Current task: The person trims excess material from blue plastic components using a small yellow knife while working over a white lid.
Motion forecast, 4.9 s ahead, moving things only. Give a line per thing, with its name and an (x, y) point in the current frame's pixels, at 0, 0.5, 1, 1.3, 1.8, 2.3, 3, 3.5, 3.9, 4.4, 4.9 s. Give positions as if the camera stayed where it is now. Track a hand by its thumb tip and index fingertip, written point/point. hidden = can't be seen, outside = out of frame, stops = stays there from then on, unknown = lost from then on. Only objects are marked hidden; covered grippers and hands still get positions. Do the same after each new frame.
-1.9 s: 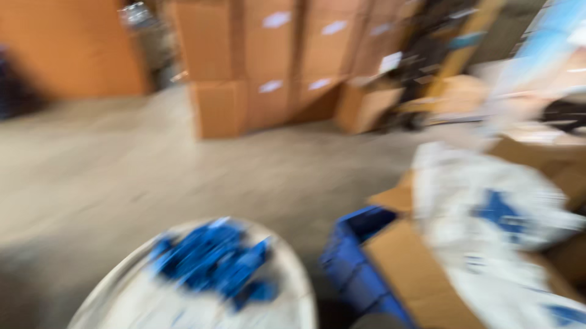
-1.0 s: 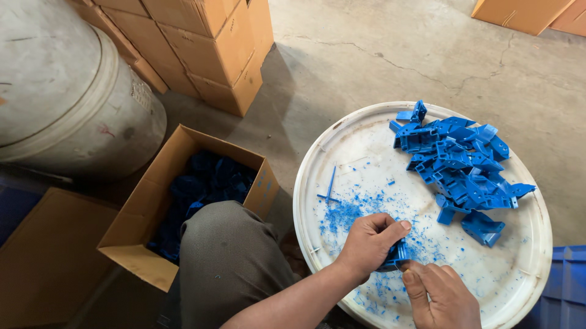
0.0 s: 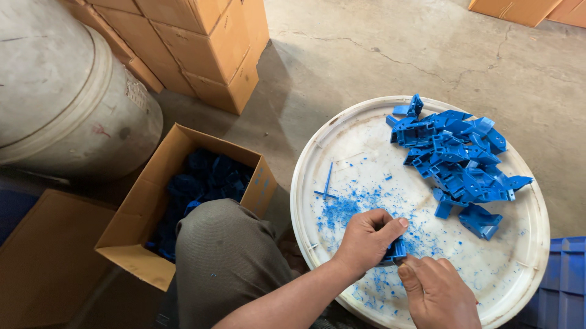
blue plastic component: (394, 250) (398, 251) (400, 237) (404, 247) (407, 253) stops
small yellow knife: (424, 270) (447, 278) (430, 254) (439, 264) (431, 265) (433, 262) (428, 264) (426, 266) (422, 267) (417, 271) (418, 273)
left hand: (405, 222)/(397, 239) (405, 220)/(396, 237) (424, 237)/(411, 230) (414, 224)/(405, 232) (415, 225)/(409, 240) (415, 226)/(409, 239) (417, 228)/(409, 241) (419, 228)/(410, 241) (418, 228)/(409, 242) (414, 226)/(407, 241) (412, 223)/(408, 237)
right hand: (400, 269)/(405, 263) (406, 266)/(414, 251) (432, 259)/(428, 243) (421, 261)/(425, 245) (388, 277)/(421, 259) (385, 282)/(423, 260) (383, 282)/(424, 264) (381, 283)/(422, 265) (381, 281)/(420, 266) (385, 281)/(416, 272) (387, 277)/(417, 275)

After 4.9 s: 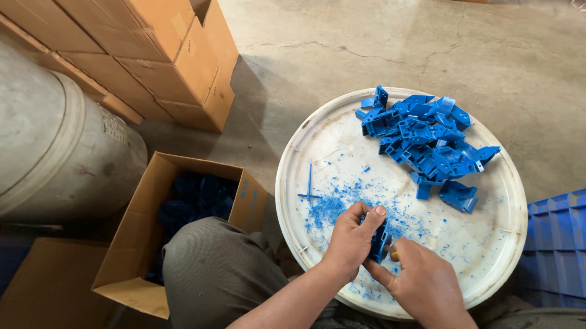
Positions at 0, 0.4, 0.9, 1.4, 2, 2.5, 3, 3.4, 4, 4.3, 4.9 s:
blue plastic component: (378, 240) (381, 240) (381, 240) (381, 240) (375, 230) (378, 230) (379, 236) (381, 247) (375, 246) (366, 231) (372, 237)
small yellow knife: (395, 256) (396, 256) (397, 256) (398, 263) (403, 253) (402, 254) (407, 249) (403, 234) (408, 254) (412, 265) (394, 249)
left hand: (381, 208)/(380, 222) (384, 209)/(381, 222) (383, 208)/(380, 223) (381, 208)/(378, 223) (356, 203)/(364, 209) (358, 203)/(368, 212) (365, 202)/(371, 207) (382, 210)/(384, 223) (379, 208)/(377, 222) (360, 195)/(362, 212) (367, 200)/(368, 216)
right hand: (366, 264)/(394, 258) (364, 265)/(396, 258) (368, 265)/(399, 259) (366, 264)/(399, 264) (373, 251)/(398, 262) (376, 247)/(399, 266) (405, 250)/(402, 257) (403, 233)/(411, 237) (393, 251)/(400, 255) (387, 255)/(394, 256) (367, 256)/(389, 245)

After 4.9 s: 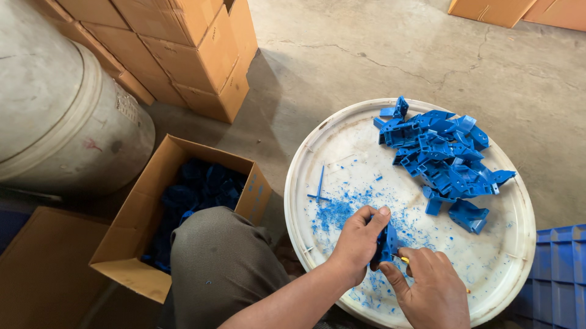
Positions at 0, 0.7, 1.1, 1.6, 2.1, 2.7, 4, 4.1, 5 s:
blue plastic component: (385, 246) (386, 247) (388, 245) (386, 246) (391, 248) (386, 238) (394, 246) (394, 245) (400, 237)
small yellow knife: (406, 260) (405, 259) (403, 264) (404, 274) (412, 262) (411, 258) (411, 266) (410, 267) (426, 269)
left hand: (385, 208)/(383, 224) (386, 210)/(385, 226) (393, 213)/(391, 227) (390, 210)/(386, 226) (395, 212)/(390, 228) (391, 213)/(387, 220) (381, 210)/(384, 230) (382, 210)/(385, 229) (384, 215)/(391, 211)
right hand: (377, 265)/(400, 256) (378, 264)/(402, 258) (375, 267)/(402, 265) (374, 276)/(395, 283) (396, 266)/(397, 263) (396, 262)/(401, 265) (385, 271)/(415, 271) (386, 271)/(415, 273) (404, 256)/(406, 262)

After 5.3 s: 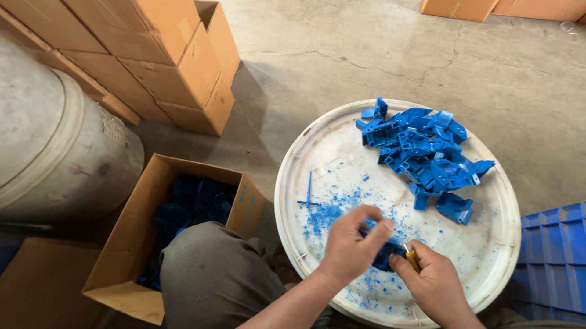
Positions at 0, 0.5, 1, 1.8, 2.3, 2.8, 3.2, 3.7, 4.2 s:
small yellow knife: (414, 261) (407, 257) (405, 258) (400, 262) (394, 271) (405, 263) (412, 254) (409, 257) (404, 263)
left hand: (387, 223)/(381, 218) (383, 227)/(380, 232) (383, 230)/(378, 234) (384, 231)/(377, 233) (383, 229)/(375, 231) (381, 220)/(378, 224) (374, 218)/(378, 235) (375, 222)/(379, 240) (381, 222)/(384, 243)
right hand: (394, 260)/(398, 263) (372, 278)/(395, 249) (366, 282)/(395, 255) (363, 279)/(397, 269) (365, 274)/(396, 277) (379, 265)/(399, 268) (385, 261)/(401, 251) (374, 269)/(399, 262) (373, 267)/(400, 269)

